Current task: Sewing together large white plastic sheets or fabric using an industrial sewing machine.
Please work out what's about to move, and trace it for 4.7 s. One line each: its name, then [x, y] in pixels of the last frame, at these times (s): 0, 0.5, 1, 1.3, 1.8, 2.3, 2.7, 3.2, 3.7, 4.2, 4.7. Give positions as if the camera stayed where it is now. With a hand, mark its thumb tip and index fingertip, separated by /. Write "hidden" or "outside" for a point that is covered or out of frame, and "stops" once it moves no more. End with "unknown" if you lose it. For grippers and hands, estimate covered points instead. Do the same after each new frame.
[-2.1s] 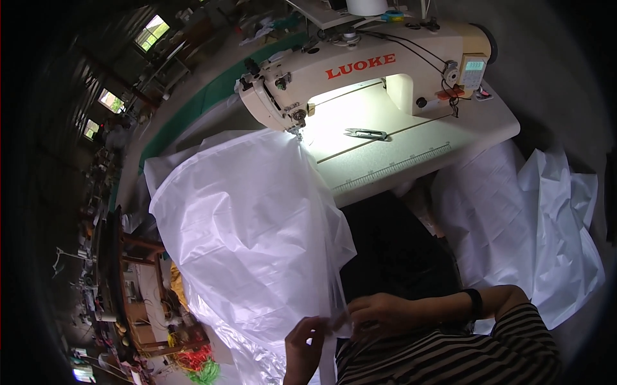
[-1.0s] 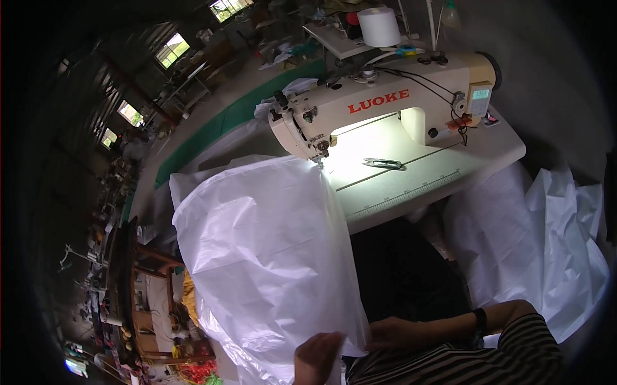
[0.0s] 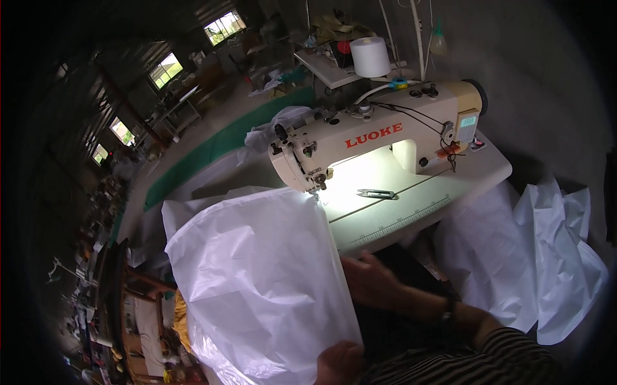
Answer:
large white plastic sheet: [262, 284] [257, 271] [246, 263] [252, 264] [256, 269] [262, 277] [276, 278] [279, 288] [274, 293] [268, 293] [269, 301]
left hand: [359, 354]/[358, 352] [368, 348]/[365, 349] [346, 281]/[345, 282] [335, 296]/[325, 280] [290, 323]/[271, 303] [325, 334]/[308, 318] [345, 345]/[318, 323] [318, 356]/[318, 355] [301, 373]/[298, 376] [294, 377]/[291, 378] [318, 381]/[316, 376]
right hand: [360, 259]/[331, 263] [342, 266]/[337, 243] [330, 236]/[327, 219] [337, 236]/[336, 223] [356, 344]/[355, 339] [350, 334]/[350, 331] [391, 320]/[393, 317] [387, 341]/[387, 334] [362, 352]/[360, 351] [361, 346]/[356, 344] [374, 352]/[375, 347]

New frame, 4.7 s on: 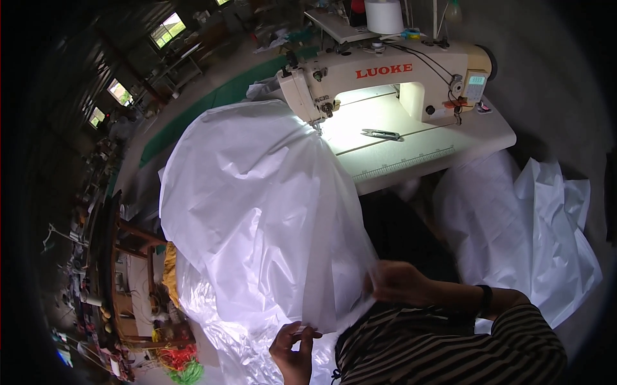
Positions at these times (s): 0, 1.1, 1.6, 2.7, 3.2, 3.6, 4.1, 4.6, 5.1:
large white plastic sheet: [262, 229] [259, 247] [256, 235] [260, 241] [252, 238] [254, 216] [247, 202] [254, 197] [254, 194]
left hand: [308, 329]/[307, 322] [296, 326]/[294, 320] [272, 322]/[269, 318] [347, 334]/[348, 329] [365, 320]/[365, 317] [375, 323]/[375, 318] [352, 261]/[348, 263] [338, 262]/[328, 251] [264, 276]/[258, 268]
right hand: [373, 295]/[373, 291] [339, 368]/[318, 362] [364, 306]/[371, 300] [361, 354]/[362, 344] [358, 225]/[346, 217] [337, 194]/[340, 177] [337, 190]/[334, 172] [361, 212]/[352, 186] [349, 228]/[342, 198]

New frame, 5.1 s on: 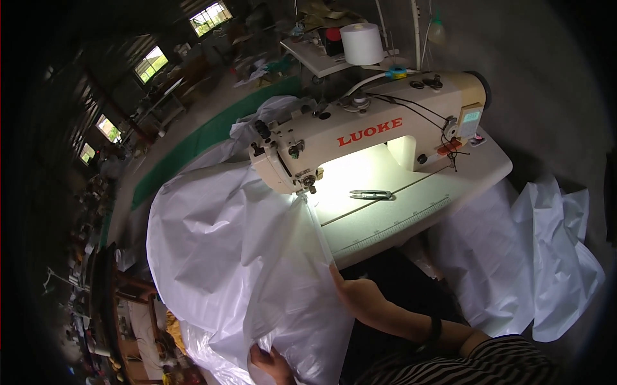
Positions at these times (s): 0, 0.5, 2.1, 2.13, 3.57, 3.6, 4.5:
large white plastic sheet: [246, 269] [234, 264] [222, 272] [223, 275] [249, 278] stops
left hand: [268, 344]/[261, 337] [247, 276]/[237, 267] [299, 332]/[293, 319] [300, 330]/[293, 317] [215, 309]/[200, 299] [213, 309]/[198, 300] [258, 315]/[242, 296]
right hand: [347, 294]/[337, 266] [321, 238]/[314, 220] [292, 297]/[281, 292] [282, 296]/[271, 292] [360, 334]/[354, 334] [363, 331]/[358, 332] [359, 300]/[357, 287]

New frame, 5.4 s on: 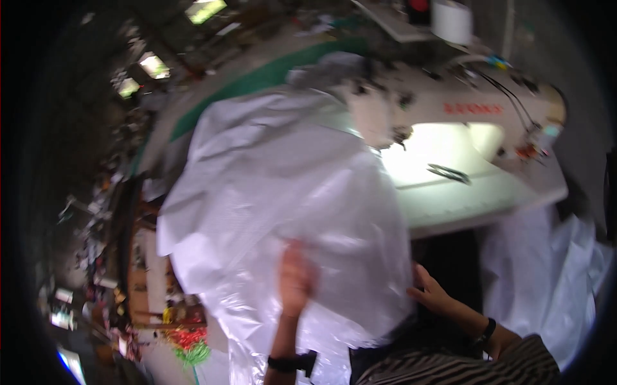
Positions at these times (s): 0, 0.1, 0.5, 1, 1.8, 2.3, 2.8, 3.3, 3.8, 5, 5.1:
large white plastic sheet: [289, 221] [294, 227] [290, 232] [296, 229] [302, 250] [304, 243] [300, 242] [302, 241] [300, 242] [299, 238] [298, 238]
left hand: [299, 261]/[291, 240] [315, 270]/[308, 248] [243, 262]/[217, 235] [294, 361]/[308, 359] [317, 235]/[305, 218] [389, 201]/[393, 179] [384, 191]/[391, 173] [385, 192]/[394, 173] [383, 195]/[392, 176] [383, 190]/[390, 176] [382, 190]/[389, 175]
right hand: [409, 289]/[411, 269] [399, 284]/[397, 279] [399, 283]/[397, 278] [396, 284]/[393, 276] [402, 296]/[407, 304] [415, 259]/[411, 258] [414, 223]/[417, 209] [418, 276]/[416, 272] [398, 182]/[403, 181] [400, 195]/[397, 184] [401, 197]/[397, 184]

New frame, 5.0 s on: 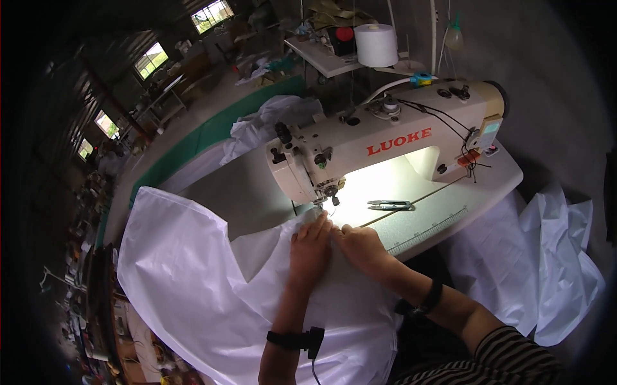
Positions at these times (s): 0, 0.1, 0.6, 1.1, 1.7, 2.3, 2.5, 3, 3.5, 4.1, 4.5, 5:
large white plastic sheet: [255, 303] [254, 303] [251, 298] [245, 296] [264, 308] [264, 306] [265, 305] [269, 306] [265, 304] [266, 306] [267, 319] [266, 315]
left hand: [324, 240]/[327, 224] [323, 240]/[327, 224] [316, 239]/[323, 224] [309, 227]/[316, 216] [375, 347]/[360, 331] [343, 370]/[332, 366] [357, 371]/[336, 366] [367, 365]/[352, 353] [347, 372]/[342, 362] [330, 377]/[319, 366] outside outside
right hand: [342, 239]/[338, 230] [344, 241]/[337, 229] [337, 244]/[330, 229] [327, 238]/[322, 222] [407, 300]/[405, 295] [398, 331]/[396, 321] [388, 334]/[382, 322] [396, 333]/[396, 330] [399, 348]/[396, 346] [398, 370]/[396, 365] outside outside

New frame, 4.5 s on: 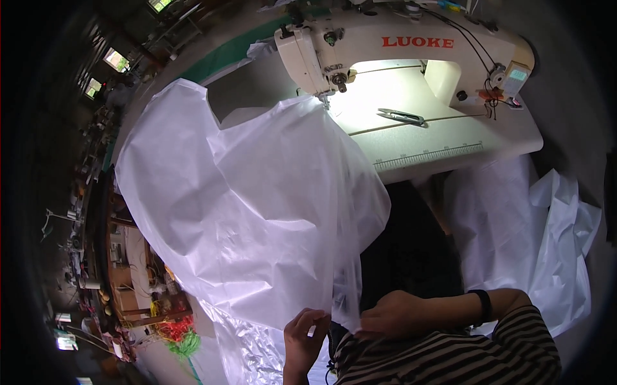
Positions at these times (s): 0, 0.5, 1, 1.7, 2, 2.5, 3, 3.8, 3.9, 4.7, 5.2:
large white plastic sheet: [253, 217] [253, 213] [249, 210] [239, 219] [236, 216] [239, 213] [231, 211] [222, 232] [224, 231] [235, 205] [227, 198]
left hand: [326, 317]/[324, 315] [310, 320]/[312, 316] [281, 314]/[283, 311] [305, 319]/[303, 314] [314, 320]/[313, 314] [334, 317]/[335, 317] [325, 313]/[323, 312] [376, 312]/[370, 307] [376, 311]/[371, 306] [358, 317]/[355, 318] [359, 282]/[356, 280]
right hand: [362, 341]/[364, 329] [347, 346]/[338, 338] [368, 242]/[361, 226] [363, 303]/[354, 303] [352, 326]/[342, 314] [353, 345]/[353, 337] [359, 256]/[347, 250] [494, 291]/[494, 123] [512, 326]/[544, 93] [337, 234]/[333, 203] [348, 176]/[343, 151]

